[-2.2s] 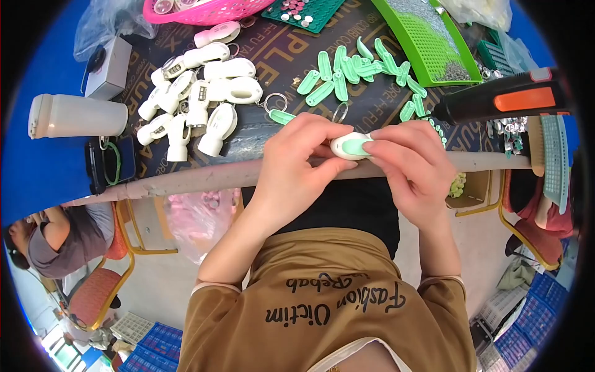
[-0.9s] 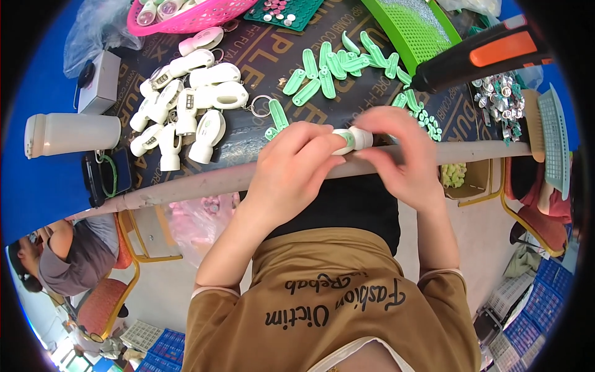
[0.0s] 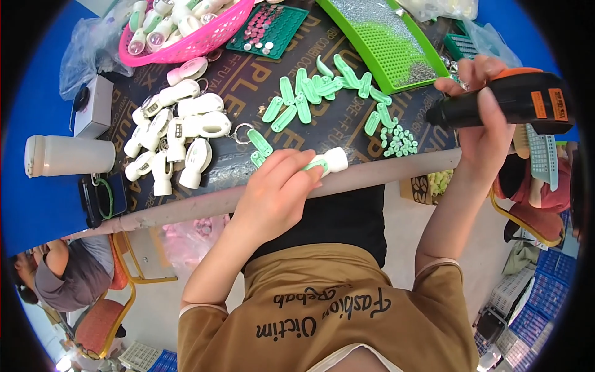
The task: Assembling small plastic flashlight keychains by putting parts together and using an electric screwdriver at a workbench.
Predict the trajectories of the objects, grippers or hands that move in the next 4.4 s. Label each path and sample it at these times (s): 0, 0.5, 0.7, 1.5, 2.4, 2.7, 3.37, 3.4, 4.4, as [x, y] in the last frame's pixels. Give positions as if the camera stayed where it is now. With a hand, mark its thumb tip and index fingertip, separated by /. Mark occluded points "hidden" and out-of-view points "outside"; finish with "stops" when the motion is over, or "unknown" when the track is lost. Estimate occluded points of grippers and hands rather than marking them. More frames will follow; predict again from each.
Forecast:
black and orange electric screwdriver: [502, 102] [479, 38] [477, 32] [469, 31] [494, 116] [441, 153] [424, 150] [425, 150] [434, 151]
right hand: [480, 92]/[484, 63] [485, 27]/[458, 15] [474, 15]/[458, 11] [472, 6]/[461, 10] unknown

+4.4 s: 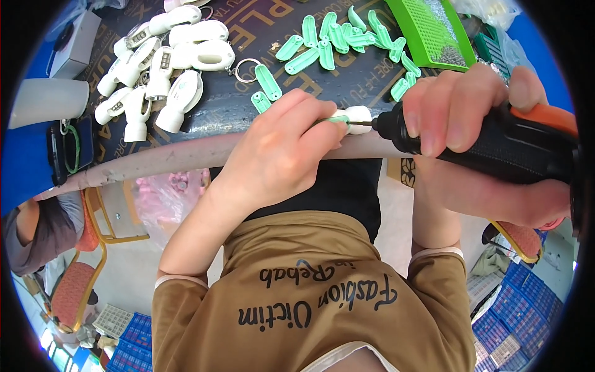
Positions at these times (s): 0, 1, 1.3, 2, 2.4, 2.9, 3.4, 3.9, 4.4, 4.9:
white flashlight keychain with mint green cover: [348, 121] [368, 144] [373, 145] hidden hidden hidden hidden hidden hidden hidden
black and orange electric screwdriver: [488, 139] [493, 26] [493, 26] [493, 26] [493, 26] [493, 26] [493, 26] [462, 11] outside outside
green perforated tray of screws: [432, 28] [432, 28] [432, 28] [432, 28] [432, 28] [432, 28] [432, 28] [429, 19] [433, 32] [416, 27]
left hand: [322, 139]/[339, 128] [354, 171]/[368, 109] [358, 165]/[375, 108] unknown
right hand: [550, 242]/[535, 86] [399, 151]/[380, 117] [403, 137]/[382, 127] [340, 134]/[339, 109] [336, 137]/[335, 129] [456, 95]/[456, 81] [484, 83]/[483, 69] [456, 75]/[456, 67] [463, 100]/[460, 90] [443, 92]/[440, 77]

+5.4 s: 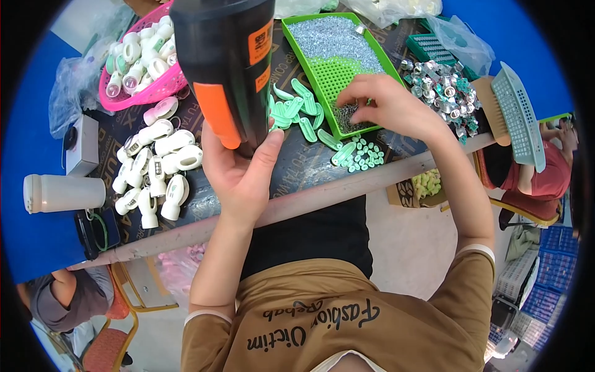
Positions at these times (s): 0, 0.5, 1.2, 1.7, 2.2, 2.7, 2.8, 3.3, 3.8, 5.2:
black and orange electric screwdriver: [229, 70] [227, 70] [222, 73] [218, 75] [219, 75] [216, 75] [217, 75] [221, 75] [220, 75] [226, 74]
right hand: [354, 115]/[346, 102] [358, 120]/[354, 115] [370, 118]/[361, 111] [353, 107]/[348, 97] [347, 123]/[342, 115] [353, 112]/[347, 105] [349, 106]/[342, 98] [360, 123]/[353, 116] [346, 123]/[342, 118] [355, 110]/[349, 103]

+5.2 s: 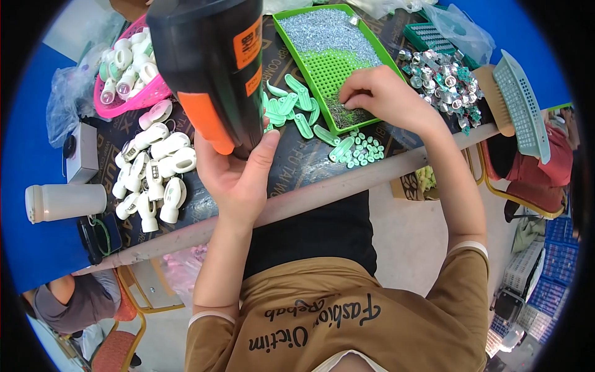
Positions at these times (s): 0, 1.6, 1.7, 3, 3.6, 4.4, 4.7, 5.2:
black and orange electric screwdriver: [213, 74] [191, 77] [192, 76] [181, 77] [180, 76] [184, 75] [179, 75] [178, 74]
right hand: [352, 103]/[346, 97] [343, 94]/[346, 91] [343, 90]/[347, 87] [344, 115]/[341, 111] [345, 111]/[343, 107] [339, 81]/[346, 78] [321, 13]/[323, 12] [350, 89]/[345, 89]

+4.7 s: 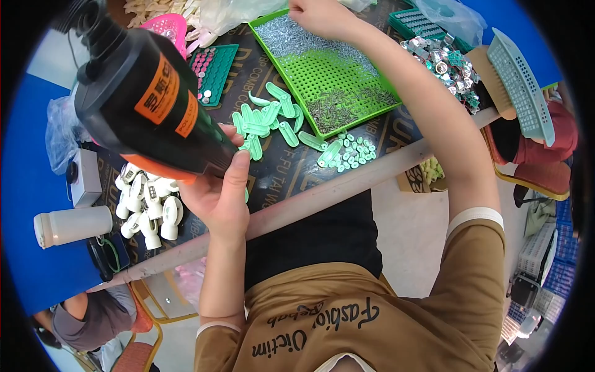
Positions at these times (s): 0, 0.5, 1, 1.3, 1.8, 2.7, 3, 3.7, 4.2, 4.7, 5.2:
right hand: [294, 14]/[298, 13] [331, 90]/[326, 90] [330, 105]/[327, 102] [327, 103]/[326, 99] [301, 20]/[303, 18] [341, 97]/[339, 93] [338, 94]/[336, 90] [334, 95]/[334, 95] [334, 96]/[336, 97] [330, 86]/[333, 83] [302, 37]/[300, 32]

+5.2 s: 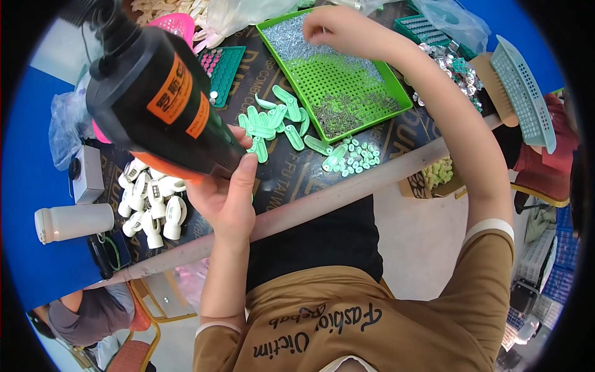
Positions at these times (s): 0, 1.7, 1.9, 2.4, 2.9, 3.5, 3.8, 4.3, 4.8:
left hand: [258, 154]/[226, 126] [261, 153]/[228, 125] [265, 152]/[234, 125] [264, 152]/[231, 123] [263, 153]/[232, 123] [257, 151]/[207, 110] [255, 151]/[208, 113] [261, 153]/[227, 125] [260, 152]/[228, 126]
right hand: [319, 40]/[317, 35] [345, 118]/[342, 110] [335, 129]/[333, 122] [331, 113]/[324, 104] [331, 118]/[328, 109] [324, 111]/[321, 99] [340, 116]/[329, 107] [336, 123]/[331, 118] [330, 100]/[323, 94]

